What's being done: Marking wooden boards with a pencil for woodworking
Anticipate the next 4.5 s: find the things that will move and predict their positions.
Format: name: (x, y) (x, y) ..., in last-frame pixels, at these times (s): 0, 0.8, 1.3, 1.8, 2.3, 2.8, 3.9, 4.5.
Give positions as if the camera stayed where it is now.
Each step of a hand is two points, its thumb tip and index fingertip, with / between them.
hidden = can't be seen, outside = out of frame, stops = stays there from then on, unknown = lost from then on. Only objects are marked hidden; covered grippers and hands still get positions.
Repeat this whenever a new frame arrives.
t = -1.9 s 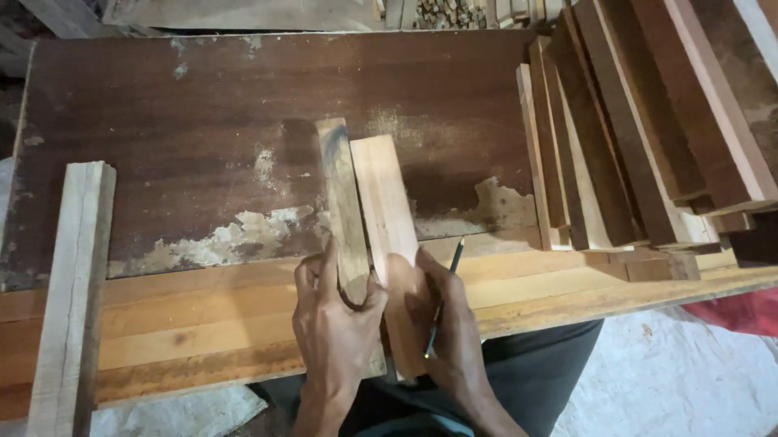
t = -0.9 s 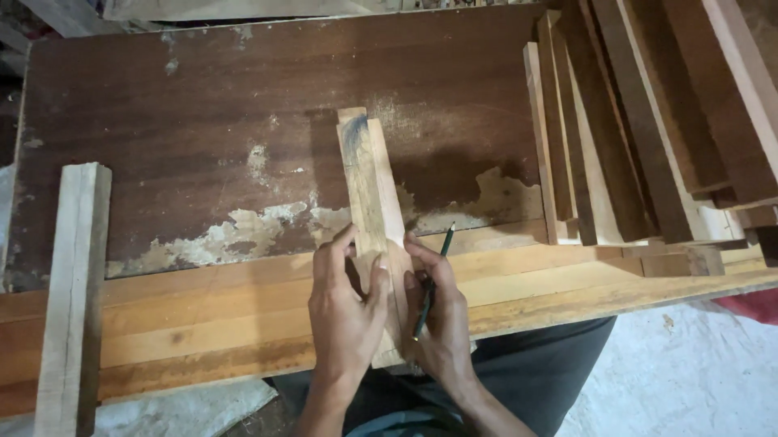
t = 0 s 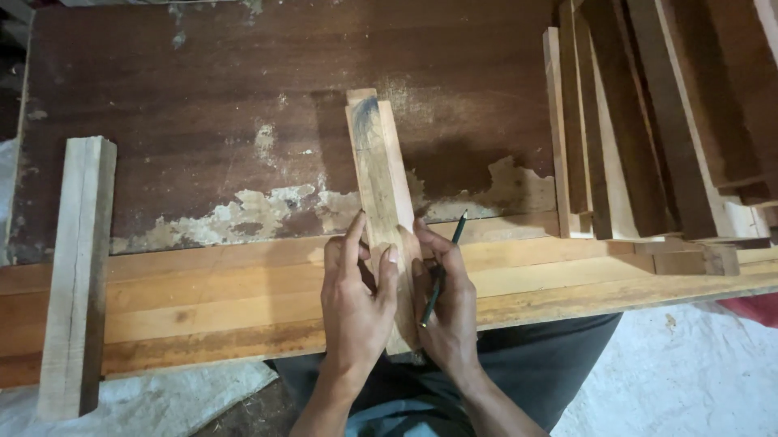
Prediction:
dark green pencil: (444, 269) (442, 268) (433, 266) (424, 266) (424, 265) (426, 267) (474, 240) (464, 250)
left hand: (387, 257)/(360, 213) (393, 265)/(362, 220) (392, 262)/(361, 219) (387, 263)/(358, 217) (388, 262)/(357, 217) (387, 262)/(356, 221) (389, 264)/(378, 220) (387, 276)/(384, 217)
right hand: (419, 263)/(417, 230) (422, 261)/(411, 229) (415, 259)/(403, 234) (405, 261)/(391, 243) (406, 262)/(391, 242) (404, 260)/(394, 245) (455, 225)/(434, 201) (438, 240)/(418, 238)

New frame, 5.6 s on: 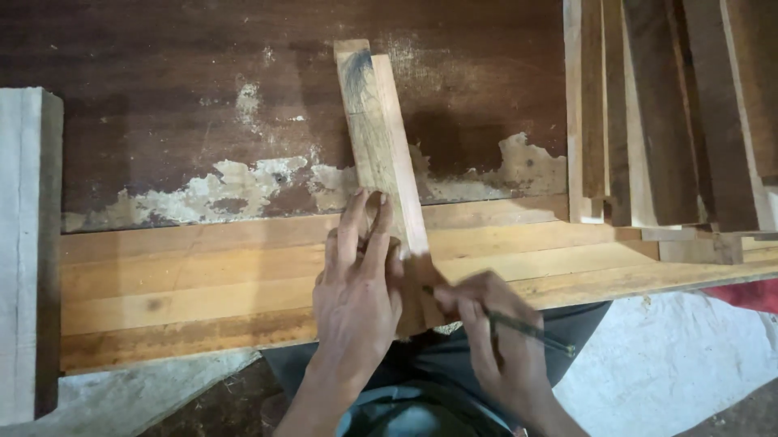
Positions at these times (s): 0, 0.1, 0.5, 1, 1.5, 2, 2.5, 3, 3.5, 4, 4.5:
dark green pencil: (501, 320) (508, 356) (494, 264) (505, 350) (475, 235) (535, 338) (467, 283) (472, 313) (505, 240) (497, 291) (478, 217)
thin wooden strip with a dark stain: (379, 185) (379, 186) (379, 188) (378, 185) (379, 186) (375, 185) (385, 213) (396, 252) stops
wide pinkish wooden board: (406, 188) (406, 188) (406, 188) (406, 188) (406, 188) (406, 188) (411, 215) (422, 252) stops
left hand: (395, 248)/(389, 200) (398, 249)/(389, 202) (397, 260)/(389, 200) (399, 249)/(389, 201) (390, 265)/(391, 205) (391, 245)/(385, 200) (402, 267)/(392, 217) (403, 286)/(398, 239) (399, 264)/(397, 227) (394, 269)/(394, 212) (401, 259)/(398, 222)
right hand: (465, 300)/(443, 292) (475, 332)/(447, 330) (460, 251)/(442, 246) (468, 332)/(446, 325) (444, 222)/(423, 230) (488, 324)/(496, 318) (460, 300)/(429, 262) (442, 308)/(440, 295) (473, 229)/(446, 215) (456, 276)/(441, 269) (453, 208)/(435, 212)

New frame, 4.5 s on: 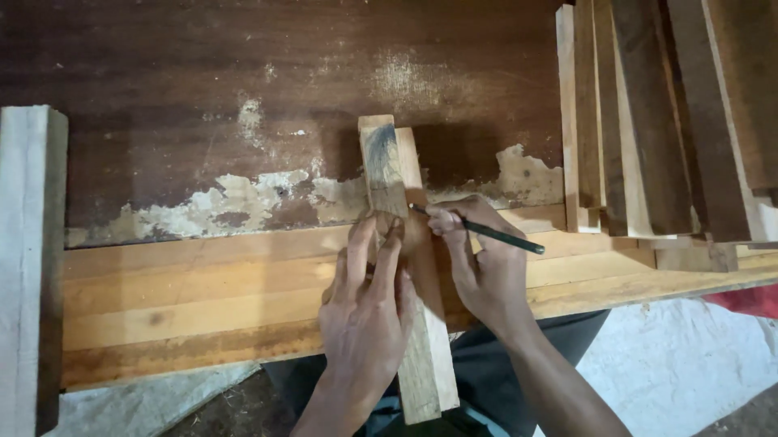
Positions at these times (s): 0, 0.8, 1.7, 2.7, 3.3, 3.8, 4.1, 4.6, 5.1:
dark green pencil: (477, 228) (478, 219) (460, 316) (471, 208) (491, 230) (497, 299) (472, 206) (501, 333) (470, 304)
thin wooden strip with a dark stain: (396, 263) (397, 264) (401, 288) (403, 301) (403, 299) (403, 294) (405, 297) (404, 299) (408, 324)
wide pinkish wooden board: (423, 263) (423, 263) (426, 289) (431, 299) (431, 299) (431, 299) (431, 299) (431, 299) (435, 326)
left hand: (401, 270)/(398, 233) (402, 269)/(399, 234) (412, 286)/(400, 242) (399, 256)/(398, 227) (395, 265)/(399, 218) (380, 269)/(398, 213) (400, 252)/(400, 225) (373, 266)/(397, 216) (399, 285)/(397, 236)
right hand: (452, 219)/(435, 223) (449, 211)/(434, 209) (438, 310)/(436, 285) (441, 197)/(429, 187) (460, 219)/(444, 210) (463, 286)/(445, 289) (443, 199)/(429, 188) (460, 313)/(447, 320) (449, 285)/(433, 269)

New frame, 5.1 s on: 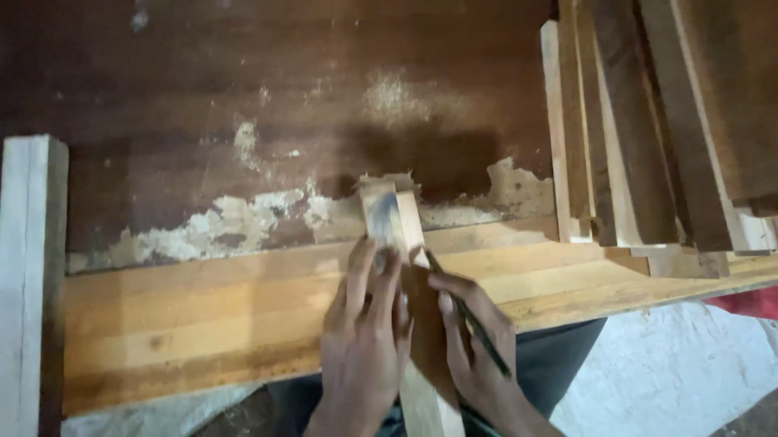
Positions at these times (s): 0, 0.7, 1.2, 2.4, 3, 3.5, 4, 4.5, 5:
dark green pencil: (468, 316) (468, 240) (502, 308) (486, 279) (511, 359) (455, 329) (453, 284) (500, 289) (477, 276)
thin wooden strip with a dark stain: (407, 336) (410, 357) (410, 352) (411, 352) (409, 361) (398, 324) (376, 277) (448, 269) (441, 264)
wide pinkish wooden board: (434, 337) (437, 356) (437, 356) (437, 356) (437, 356) (426, 327) (409, 283) (400, 289) (396, 283)
left hand: (397, 297)/(395, 248) (407, 294)/(392, 241) (401, 295)/(406, 253) (399, 291)/(401, 257) (412, 294)/(396, 246) (421, 261)/(386, 210) (399, 218)/(361, 171) (455, 227)/(411, 182) (433, 274)/(372, 214)
right hand: (447, 297)/(431, 280) (443, 228)/(427, 216) (471, 295)/(447, 291) (450, 262)/(433, 256) (492, 344)/(470, 328) (446, 358)/(429, 289) (432, 278)/(431, 246) (476, 278)/(461, 256) (461, 297)/(460, 238)

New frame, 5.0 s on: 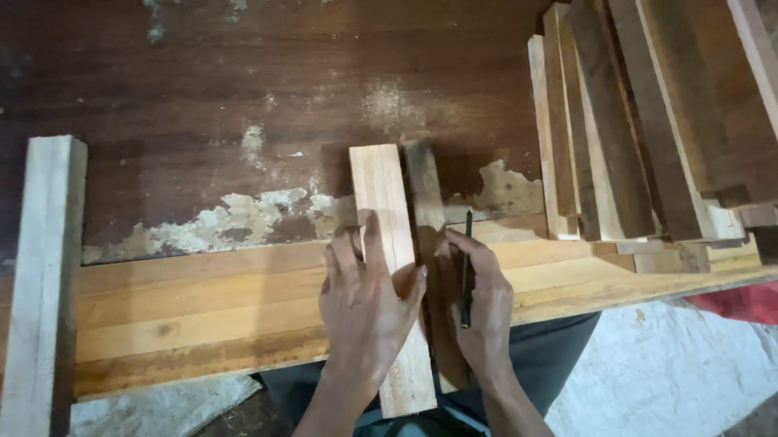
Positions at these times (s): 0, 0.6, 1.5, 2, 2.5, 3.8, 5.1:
dark green pencil: (467, 268) (383, 315) (135, 292) (162, 294) (335, 275) outside (556, 398)
thin wooden strip with a dark stain: (434, 261) (440, 242) stops
wide pinkish wooden board: (391, 277) (336, 288) (144, 273) (151, 281) (124, 284) stops
narrow cream-white wooden board: (760, 49) (760, 49) (760, 49) (760, 49) (760, 49) outside (472, 243)
left hand: (426, 269)/(369, 212) (364, 286)/(301, 227) (157, 278)/(91, 222) (121, 267)/(113, 240) (303, 257)/(289, 209) outside (473, 367)/(422, 269)
right hand: (452, 288)/(450, 233) (362, 307)/(349, 273) (103, 298)/(109, 263) (129, 296)/(132, 264) (308, 273)/(306, 230) outside (503, 396)/(491, 353)

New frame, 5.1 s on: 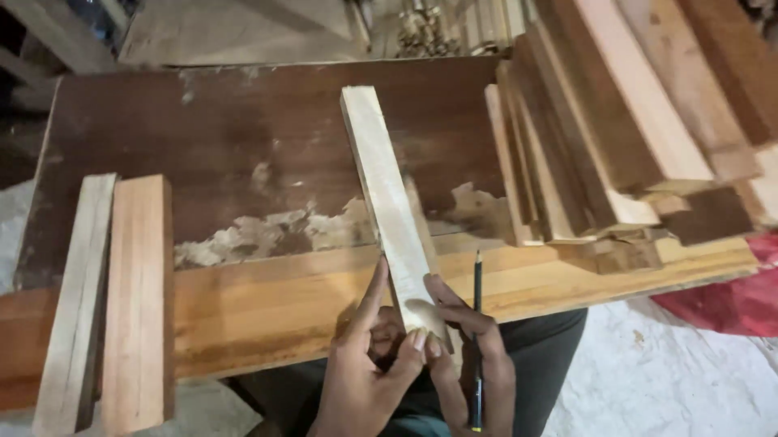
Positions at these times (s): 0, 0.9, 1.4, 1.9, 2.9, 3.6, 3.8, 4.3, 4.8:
dark green pencil: (478, 342) (431, 347) (460, 297) (435, 286) (434, 289) (432, 288) (432, 287) (433, 288) (436, 281)
thin wooden strip with a dark stain: (433, 265) (433, 265) (422, 256) (388, 241) (376, 245) stops
narrow cream-white wooden board: (391, 212) (361, 235) (367, 239) (362, 235) (385, 232) stops
left hand: (422, 334)/(381, 260) (385, 341)/(364, 289) (392, 309)/(360, 264) (394, 320)/(375, 260) (379, 276)/(360, 238) (374, 271)/(356, 236) (374, 275)/(357, 239) (377, 283)/(356, 239) (378, 282)/(373, 233)
right hand: (436, 342)/(429, 314) (401, 354)/(393, 323) (440, 328)/(434, 275) (413, 312)/(411, 250) (414, 300)/(407, 270) (414, 305)/(406, 272) (417, 307)/(406, 271) (417, 304)/(407, 270) (419, 298)/(405, 266)

